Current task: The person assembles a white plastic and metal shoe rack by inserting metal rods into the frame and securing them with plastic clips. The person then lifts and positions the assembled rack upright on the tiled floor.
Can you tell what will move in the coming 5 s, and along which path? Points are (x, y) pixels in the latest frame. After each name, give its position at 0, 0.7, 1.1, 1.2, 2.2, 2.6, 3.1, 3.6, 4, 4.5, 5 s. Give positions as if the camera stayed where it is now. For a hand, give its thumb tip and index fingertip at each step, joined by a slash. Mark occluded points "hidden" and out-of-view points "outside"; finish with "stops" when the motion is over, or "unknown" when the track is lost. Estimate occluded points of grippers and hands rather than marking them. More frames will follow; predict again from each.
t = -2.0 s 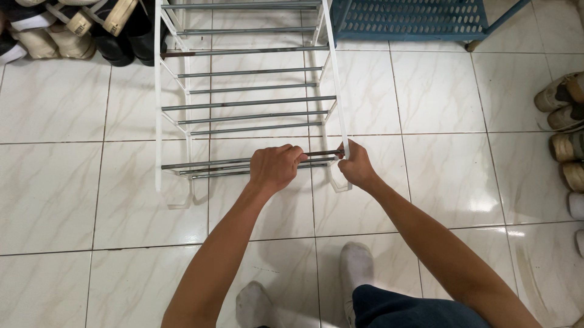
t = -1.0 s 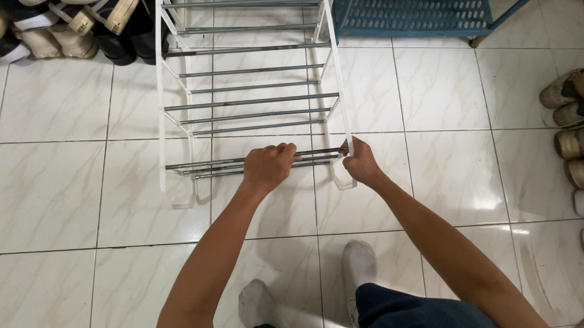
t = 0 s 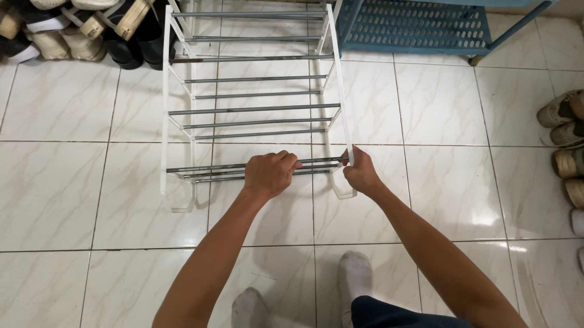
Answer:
dark metal rod with rusty end: (256, 165) (261, 161) (257, 165) (255, 166) (262, 176) (259, 177) (259, 178) (263, 178) (259, 179) (263, 178) (257, 177)
white plastic and metal shoe rack: (255, 100) (256, 100) (252, 102) (252, 102) (250, 111) (248, 112) (251, 112) (254, 110) (254, 107) stops
left hand: (299, 162)/(288, 168) (300, 156)/(288, 167) (293, 163)/(286, 159) (283, 165)/(278, 158) (159, 177)/(152, 165) (162, 186)/(148, 166) stops
right hand: (351, 169)/(344, 161) (346, 166)/(346, 162) (337, 165)/(352, 133) (332, 166)/(341, 132) (187, 186)/(180, 170) (172, 189)/(174, 182) (172, 188)/(177, 187) (174, 183)/(180, 186) (176, 188)/(181, 185) (174, 185)/(186, 184) (186, 186)/(190, 182)

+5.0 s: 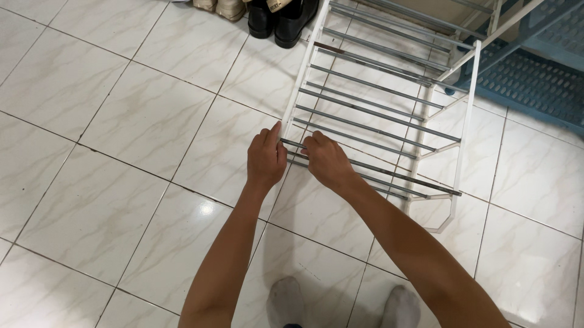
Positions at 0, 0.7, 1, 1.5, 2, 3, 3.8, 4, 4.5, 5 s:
dark metal rod with rusty end: (368, 167) (446, 160) (478, 162) (463, 141) (500, 153) (444, 175) stops
gray metal rod: (378, 114) (378, 114) (378, 114) (378, 114) (378, 114) (378, 114) (378, 114) (374, 130) (376, 131) (377, 136)
white plastic and metal shoe rack: (377, 108) (377, 109) (377, 109) (377, 109) (377, 109) (377, 109) (377, 109) (377, 109) (370, 118) (370, 122)
left hand: (280, 145)/(280, 124) (309, 148)/(308, 121) (369, 152)/(375, 152) (432, 175)/(416, 174) (498, 186)/(482, 192) (456, 161)/(444, 137) (430, 154)/(430, 150) (432, 160)/(425, 151) (424, 156)/(419, 148) (427, 155)/(417, 152)
right hand: (303, 150)/(308, 149) (372, 150)/(365, 146) (393, 159)/(386, 153) (451, 164)/(440, 159) (496, 173)/(501, 167) (440, 187)/(444, 185) (450, 163)/(459, 153) (432, 169)/(461, 142) (439, 170)/(441, 157) (438, 168)/(441, 167)

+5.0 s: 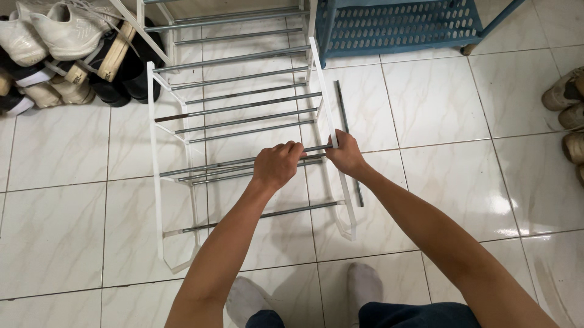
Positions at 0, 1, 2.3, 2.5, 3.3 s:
left hand: (304, 152)/(294, 154) (293, 155)/(280, 158) (261, 152)/(256, 143) (215, 165)/(209, 154) (155, 190)/(145, 176)
right hand: (330, 152)/(332, 149) (331, 149)/(332, 147) (278, 160)/(262, 130) (238, 169)/(220, 141) (175, 185)/(179, 179)

